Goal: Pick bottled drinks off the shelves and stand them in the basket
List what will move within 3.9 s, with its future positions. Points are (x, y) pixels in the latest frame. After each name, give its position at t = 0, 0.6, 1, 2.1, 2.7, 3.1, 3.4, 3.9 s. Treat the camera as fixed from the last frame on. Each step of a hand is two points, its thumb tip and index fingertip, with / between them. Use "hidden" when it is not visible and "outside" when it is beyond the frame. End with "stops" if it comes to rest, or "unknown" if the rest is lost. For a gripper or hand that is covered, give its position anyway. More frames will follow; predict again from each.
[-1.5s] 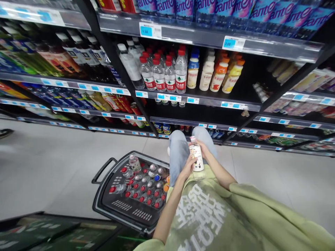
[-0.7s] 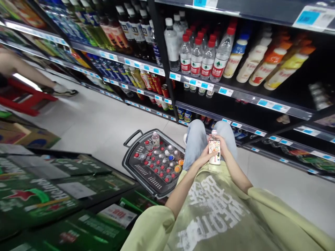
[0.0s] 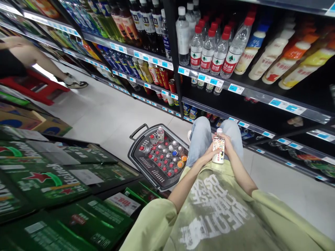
clear bottle with pale pink cap and cartoon label: (218, 148) (218, 146) (205, 144) (184, 149) (157, 136) (163, 143) (169, 140) (168, 139)
left hand: (222, 150)/(219, 139) (220, 145)/(218, 137) (206, 146)/(203, 138) (170, 138)/(167, 143) (158, 133)/(157, 135) (167, 141)/(166, 141) (170, 140)/(171, 137) (170, 140)/(169, 136)
right hand: (218, 135)/(217, 133) (217, 133)/(215, 133) (209, 153)/(205, 140) (205, 147)/(200, 146) (203, 144)/(200, 146) stops

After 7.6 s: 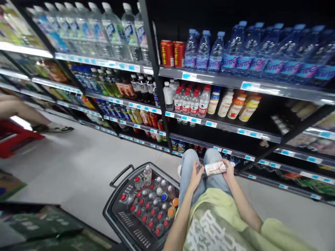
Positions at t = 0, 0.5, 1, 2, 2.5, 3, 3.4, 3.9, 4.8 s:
clear bottle with white and brown label: (216, 168) (219, 168) (219, 168) (221, 168) (221, 168) (222, 169) (220, 168) (220, 171) (159, 194)
left hand: (204, 169)/(200, 161) (208, 178)/(208, 165) (208, 177)/(209, 166) (210, 169)/(209, 169) (212, 177)/(211, 165) (211, 170)/(212, 173) (212, 176)/(210, 166) (214, 188)/(209, 172) (156, 186)/(152, 192)
right hand: (223, 158)/(224, 159) (228, 158)/(227, 159) (228, 158)/(228, 159) (230, 159)/(229, 160) (231, 159)/(230, 160) (231, 158)/(229, 161) (230, 158)/(229, 160) (227, 162)/(226, 160) (191, 196)/(188, 187)

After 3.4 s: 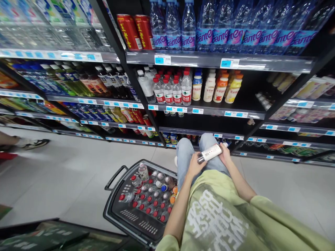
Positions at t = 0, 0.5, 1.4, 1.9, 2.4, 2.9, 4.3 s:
clear bottle with white and brown label: (211, 153) (210, 156) (151, 190) (136, 182) (145, 179) (155, 178) hidden
left hand: (204, 161)/(201, 153) (206, 172)/(200, 159) (146, 183)/(143, 190) (133, 179)/(131, 183) (147, 173)/(146, 176) (159, 178)/(159, 173) (199, 168)/(200, 167)
right hand: (219, 141)/(219, 144) (215, 147)/(215, 144) (186, 184)/(181, 177) (182, 179)/(180, 181) (179, 176)/(178, 178) (179, 173)/(177, 176) (194, 158)/(193, 154)

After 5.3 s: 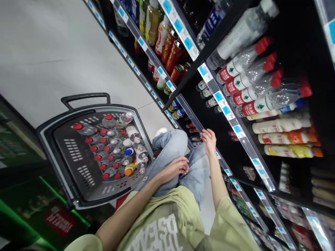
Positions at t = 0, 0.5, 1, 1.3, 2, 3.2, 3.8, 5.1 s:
clear bottle with blue heart on white label: hidden (206, 97) (210, 112) (212, 120) (198, 186) (208, 180) (209, 181) (210, 184)
left hand: (188, 163)/(187, 163) (182, 153)/(185, 155) (183, 150)/(185, 153) (184, 154)/(185, 155) (183, 180)/(185, 165) (195, 174)/(193, 165) (195, 175)/(193, 168) (193, 165)/(190, 162)

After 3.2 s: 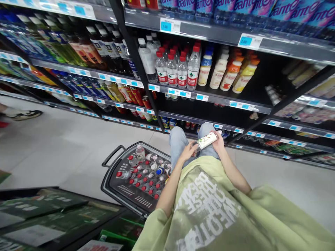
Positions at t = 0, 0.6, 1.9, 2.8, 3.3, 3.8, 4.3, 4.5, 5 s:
clear bottle with blue heart on white label: (206, 141) (207, 141) (203, 140) (163, 185) (168, 192) (167, 193) (167, 191) (163, 187) (163, 187)
left hand: (198, 145)/(197, 142) (198, 145)/(198, 144) (189, 139)/(190, 141) (165, 172)/(166, 173) (166, 183)/(166, 185) (165, 182)/(164, 185) (162, 184)/(162, 185) (160, 183)/(159, 184) (181, 145)/(179, 142)
right hand: (215, 132)/(215, 132) (215, 130)/(215, 131) (213, 134)/(216, 134) (170, 183)/(166, 183) (164, 179)/(164, 180) (164, 180)/(162, 180) (163, 179)/(162, 179) (163, 177)/(161, 177) (187, 140)/(182, 139)

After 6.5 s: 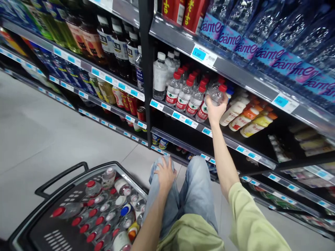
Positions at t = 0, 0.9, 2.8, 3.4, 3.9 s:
red-capped water bottle with red and white label: (210, 102) (208, 175) (203, 186) (200, 183) (203, 188)
left hand: (174, 170)/(170, 158) (187, 189)/(185, 181) (189, 180)/(195, 187) (190, 191)/(186, 179) (192, 198)/(187, 187)
right hand: (209, 96)/(221, 92) (223, 165)/(219, 169) (220, 176)/(218, 178) (215, 175)/(215, 177) (207, 183)/(214, 177)

